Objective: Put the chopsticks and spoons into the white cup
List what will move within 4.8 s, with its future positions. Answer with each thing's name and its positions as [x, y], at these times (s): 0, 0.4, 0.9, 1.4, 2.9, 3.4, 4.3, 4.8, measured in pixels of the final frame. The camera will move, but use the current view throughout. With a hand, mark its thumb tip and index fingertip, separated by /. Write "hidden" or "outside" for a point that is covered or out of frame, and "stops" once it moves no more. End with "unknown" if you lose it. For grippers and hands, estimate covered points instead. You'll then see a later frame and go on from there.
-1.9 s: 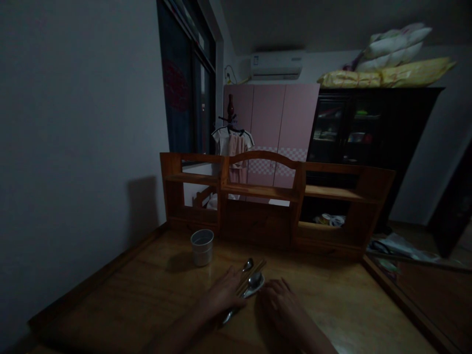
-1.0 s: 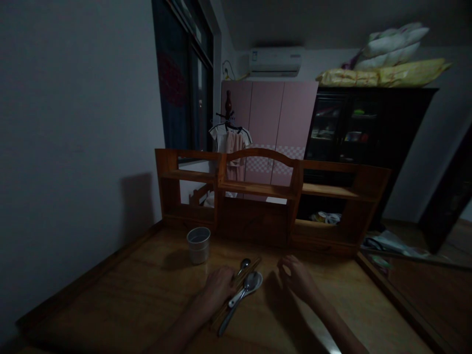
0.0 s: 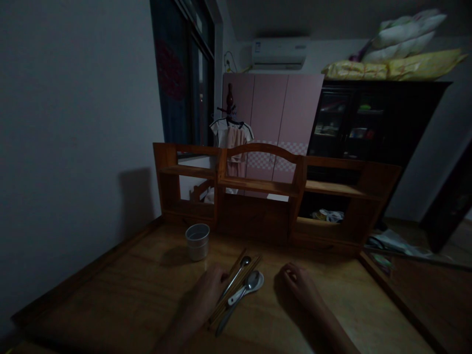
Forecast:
white cup: [197, 242] [197, 242] [203, 237] [285, 280] [291, 259] stops
wooden chopstick: [230, 274] [225, 283] [225, 283] [225, 283] [225, 283] [225, 283] [229, 274] [237, 240]
left hand: [230, 278]/[229, 281] [219, 250]/[207, 235] [211, 244]/[197, 229] [280, 298]/[279, 253] [240, 254]/[237, 257] [240, 262]/[234, 262] [238, 260]/[235, 263] [243, 220]/[244, 228]
right hand: [286, 272]/[282, 277] [286, 272]/[283, 277] [282, 274]/[279, 265] [276, 281]/[284, 253] [285, 270]/[292, 250] [331, 257]/[311, 253] [324, 258]/[311, 260] [335, 240]/[324, 241]

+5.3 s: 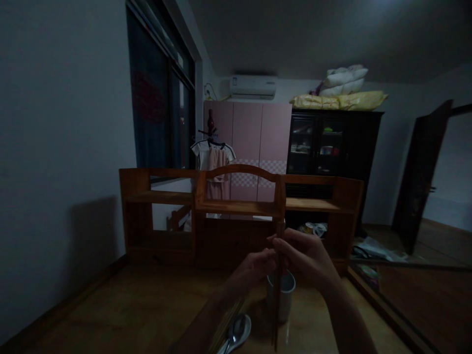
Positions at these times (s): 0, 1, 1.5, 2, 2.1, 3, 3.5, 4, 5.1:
wooden chopstick: [278, 283] [259, 276] [258, 277] [258, 276] [258, 276] [293, 250] [277, 259] stops
left hand: [276, 261]/[287, 264] [266, 276]/[265, 271] [265, 279]/[262, 278] [264, 284]/[255, 285] [264, 283]/[255, 284] [241, 232]/[243, 236] [239, 228]/[243, 239] stops
right hand: [275, 240]/[272, 245] [260, 259]/[262, 264] [261, 260]/[261, 263] [260, 258]/[261, 262] [260, 258]/[261, 262] [304, 230]/[307, 237] [279, 247]/[281, 251] [276, 249]/[279, 255] [277, 248]/[277, 255]

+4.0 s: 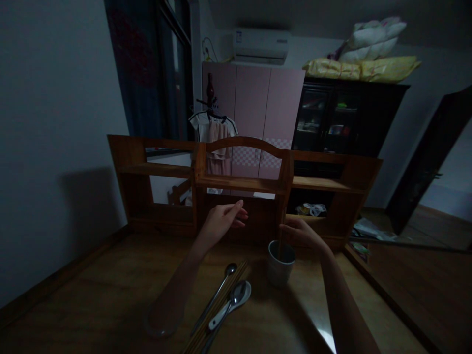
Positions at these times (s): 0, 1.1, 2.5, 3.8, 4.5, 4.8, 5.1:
wooden chopstick: hidden hidden hidden [243, 255] [261, 225] [259, 224] [249, 251]
right hand: [281, 226]/[283, 231] [282, 225]/[281, 231] [327, 199]/[320, 205] [246, 250]/[246, 253] [257, 228]/[254, 226] [256, 229]/[252, 228] [249, 245]/[249, 244]

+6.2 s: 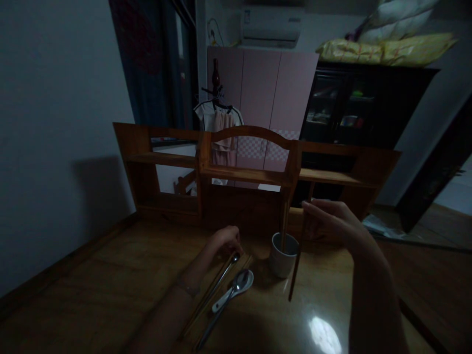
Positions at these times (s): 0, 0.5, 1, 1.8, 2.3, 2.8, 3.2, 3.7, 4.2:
wooden chopstick: [285, 222] [285, 222] [285, 222] [285, 222] [285, 222] [285, 222] [285, 222] [285, 222] [297, 222]
wooden chopstick: [302, 242] [318, 235] [321, 247] [299, 277] [281, 281] [305, 274] [252, 271] [239, 291] [251, 301]
wooden chopstick: [209, 289] [209, 289] [210, 286] [242, 273] [269, 267] [289, 261] [247, 266] [237, 291] [247, 302]
left hand: [240, 253]/[237, 248] [235, 247]/[237, 246] [237, 249]/[237, 247] [257, 218]/[254, 215] [259, 202]/[257, 208] [245, 257]/[245, 250] unknown
right hand: [303, 205]/[308, 220] [320, 201]/[322, 208] [308, 202]/[310, 215] [284, 214]/[286, 217] [261, 221]/[266, 230] [287, 210]/[290, 220] [252, 223]/[254, 231] [245, 241]/[246, 247] [345, 197]/[339, 203]

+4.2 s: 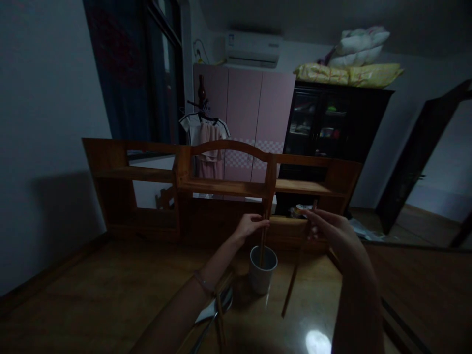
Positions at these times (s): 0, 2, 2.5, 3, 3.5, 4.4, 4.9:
wooden chopstick: [263, 238] [149, 334] [195, 267] [232, 255] [238, 277] [268, 236] [261, 244]
wooden chopstick: [299, 260] [194, 335] [212, 270] [241, 252] [244, 274] [275, 235] [266, 244]
left hand: [273, 221]/[269, 221] [200, 259]/[195, 257] [221, 222]/[222, 219] [244, 230]/[242, 223] [249, 248]/[247, 246] [237, 227]/[235, 217] [223, 215]/[226, 219]
right hand: [304, 212]/[303, 217] [196, 276]/[197, 273] [219, 231]/[218, 231] [240, 236]/[244, 243] [242, 258]/[249, 262] [278, 229]/[275, 228] [265, 228]/[267, 233]

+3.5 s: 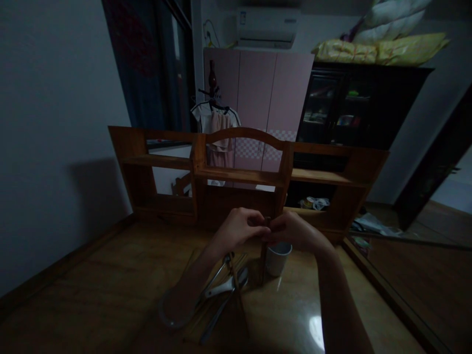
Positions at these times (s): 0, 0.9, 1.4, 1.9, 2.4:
wooden chopstick: [263, 254] [294, 217] [281, 228] [275, 228] [274, 227]
wooden chopstick: [265, 254] [297, 218] [283, 229] [278, 228] [277, 227]
left hand: [270, 230]/[267, 229] [260, 209]/[256, 200] [246, 198]/[247, 202] [245, 199]/[245, 203] [241, 197]/[242, 200]
right hand: [263, 239]/[269, 243] [301, 212]/[296, 213] [283, 214]/[285, 219] [275, 220]/[278, 226] [274, 224]/[276, 228]

